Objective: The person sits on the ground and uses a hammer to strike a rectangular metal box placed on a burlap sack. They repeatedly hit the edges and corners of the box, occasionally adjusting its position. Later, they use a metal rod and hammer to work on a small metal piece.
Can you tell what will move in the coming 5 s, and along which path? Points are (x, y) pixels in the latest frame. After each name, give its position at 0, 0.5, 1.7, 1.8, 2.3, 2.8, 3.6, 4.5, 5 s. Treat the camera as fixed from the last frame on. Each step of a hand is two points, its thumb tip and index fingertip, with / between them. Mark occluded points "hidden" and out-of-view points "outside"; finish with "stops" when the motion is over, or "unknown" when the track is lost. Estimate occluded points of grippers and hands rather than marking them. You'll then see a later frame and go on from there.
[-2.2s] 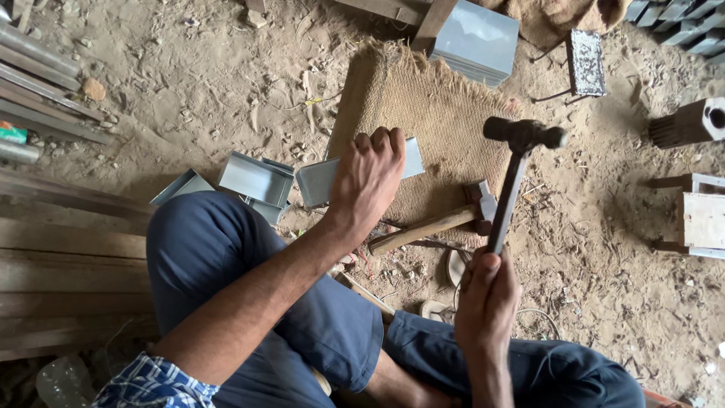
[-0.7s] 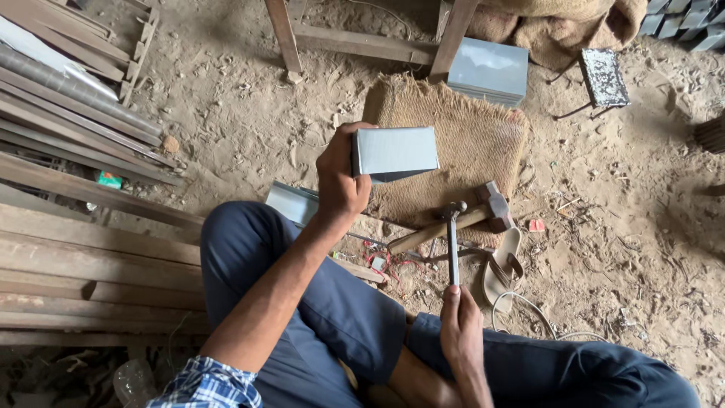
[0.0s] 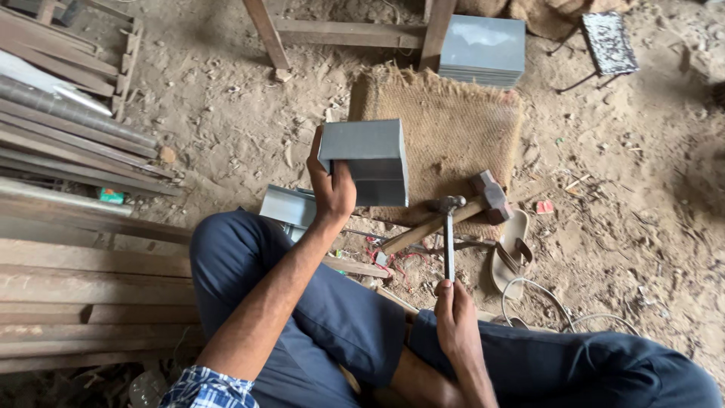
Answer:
rectangular sheet-metal box: (366, 161) (362, 145) (384, 173) (380, 173) (381, 176) (384, 178) stops
ball-peen hammer with metal handle: (449, 246) (447, 247) (484, 235) (482, 232) (489, 211) (466, 216) (475, 185) (491, 243) (457, 201)
left hand: (340, 146)/(350, 142) (329, 128)/(397, 130) (413, 191)/(405, 147) (411, 194)/(405, 146) (411, 195)/(406, 151) (411, 197)/(405, 142) (409, 199)/(401, 150) (407, 199)/(401, 163) (410, 197)/(402, 165)
right hand: (448, 282)/(438, 296) (445, 281)/(436, 300) (483, 293)/(493, 254) (483, 297)/(492, 252) (483, 282)/(498, 235) (468, 280)/(475, 237) (471, 246)/(482, 208) (484, 302)/(502, 264) (458, 255)/(467, 216)

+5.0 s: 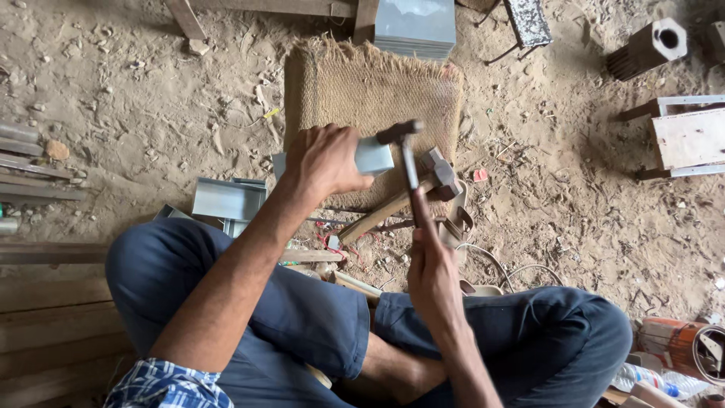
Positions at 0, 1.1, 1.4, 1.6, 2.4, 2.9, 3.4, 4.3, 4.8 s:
rectangular sheet-metal box: (335, 161) (325, 132) (323, 138) (319, 138) (330, 161) (332, 162) (324, 160) (312, 143) (304, 142)
ball-peen hammer with metal handle: (412, 179) (460, 243) (465, 198) (408, 197) (527, 173) (512, 150) (442, 188) (439, 205) (456, 202)
left hand: (361, 179)/(348, 145) (335, 157)/(339, 148) (328, 162)/(318, 176) (329, 164)/(317, 179) (349, 186)/(343, 143) (351, 188)/(346, 142) (344, 183)/(335, 145) (327, 176)/(311, 187) (313, 165)/(298, 182)
right hand: (419, 234)/(424, 194) (459, 296)/(466, 259) (466, 261)/(475, 224) (427, 242)/(425, 202) (505, 248)/(534, 212) (490, 223)/(516, 184) (448, 237)/(452, 201) (439, 253)/(454, 222) (454, 261)/(473, 230)

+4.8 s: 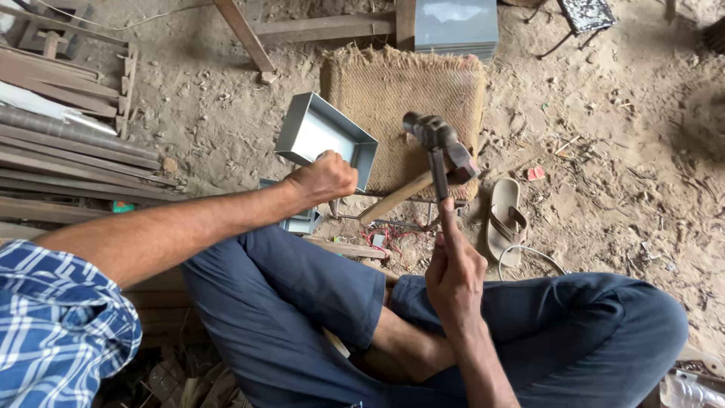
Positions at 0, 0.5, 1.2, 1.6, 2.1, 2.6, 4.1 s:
rectangular sheet-metal box: (327, 141) (325, 138) (333, 144) (340, 140) (345, 141) (350, 147) (368, 115)
ball-peen hammer with metal handle: (438, 177) (462, 180) (427, 186) (405, 191) (468, 155) (446, 123) (424, 204)
left hand: (337, 161)/(322, 175) (340, 164)/(321, 176) (347, 168)/(330, 178) (349, 162)/(328, 176) (362, 171)/(358, 140) (364, 176)/(359, 144) (389, 154)/(342, 93)
right hand: (445, 239)/(450, 201) (460, 233)/(469, 199) (440, 249)/(443, 209) (423, 244)/(419, 206) (471, 225)/(479, 186) (446, 191)/(461, 156) (429, 250)/(433, 216)

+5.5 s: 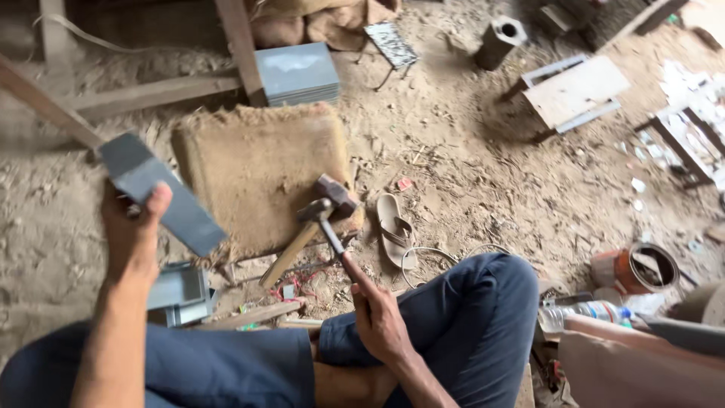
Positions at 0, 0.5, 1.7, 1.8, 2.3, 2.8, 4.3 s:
rectangular sheet-metal box: (161, 195) (173, 238) (192, 267) (189, 265) (172, 276) (189, 260) (192, 258)
ball-peen hammer with metal handle: (335, 244) (330, 240) (276, 267) (275, 270) (270, 276) (260, 284) (261, 263)
left hand: (160, 200)/(136, 169) (177, 274)/(141, 207) (161, 263)/(172, 218) (182, 278)/(166, 223) (148, 300)/(157, 270) (169, 286)/(180, 246) (165, 279)/(176, 241)
right hand: (355, 293)/(349, 259) (353, 290)/(345, 253) (311, 306)/(294, 274) (308, 306)/(292, 277) (305, 311)/(287, 283) (298, 314)/(275, 290) (293, 300)/(271, 275)

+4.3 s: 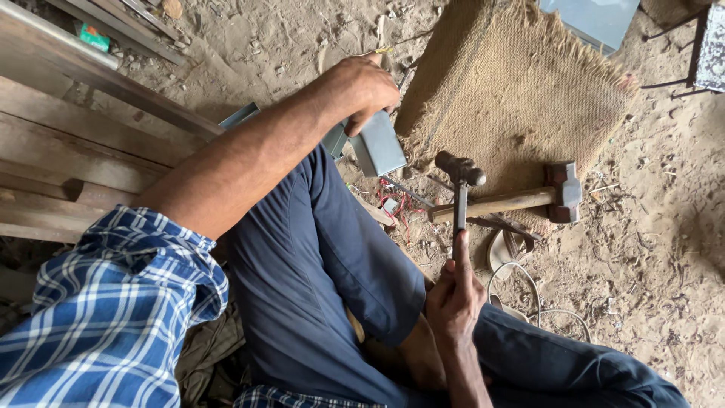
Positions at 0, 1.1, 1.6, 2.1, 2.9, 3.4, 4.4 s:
rectangular sheet-metal box: (374, 137) (378, 140) (366, 169) (535, 116) (481, 112) (463, 105) (517, 112)
ball-peen hammer with metal handle: (460, 211) (433, 203) (475, 224) (526, 229) (495, 211) (494, 214) (691, 293)
left hand: (345, 136)/(372, 109) (352, 140)/(375, 111) (338, 169)/(373, 148) (500, 160)/(493, 126) (453, 57)/(503, 101) (480, 83)/(490, 115) (513, 155)/(505, 64)
right hand: (455, 266)/(466, 233) (435, 260)/(443, 226) (468, 281)/(487, 245) (503, 277)/(528, 248) (473, 254)/(503, 224) (477, 259)/(500, 229) (623, 345)/(684, 319)

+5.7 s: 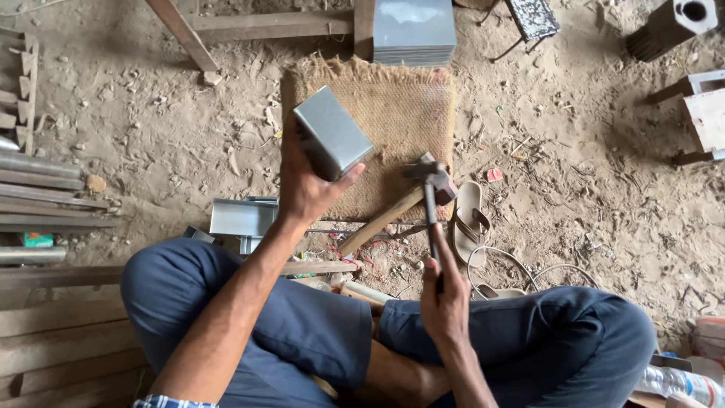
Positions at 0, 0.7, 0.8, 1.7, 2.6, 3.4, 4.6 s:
ball-peen hammer with metal handle: (432, 215) (415, 216) (412, 213) (423, 221) (419, 219) (420, 219) (418, 245)
right hand: (431, 259)/(441, 227) (411, 262)/(422, 222) (412, 259)/(423, 219) (433, 258)/(438, 241) (426, 254)/(422, 266) (443, 240)/(431, 232) (453, 248)/(445, 230)

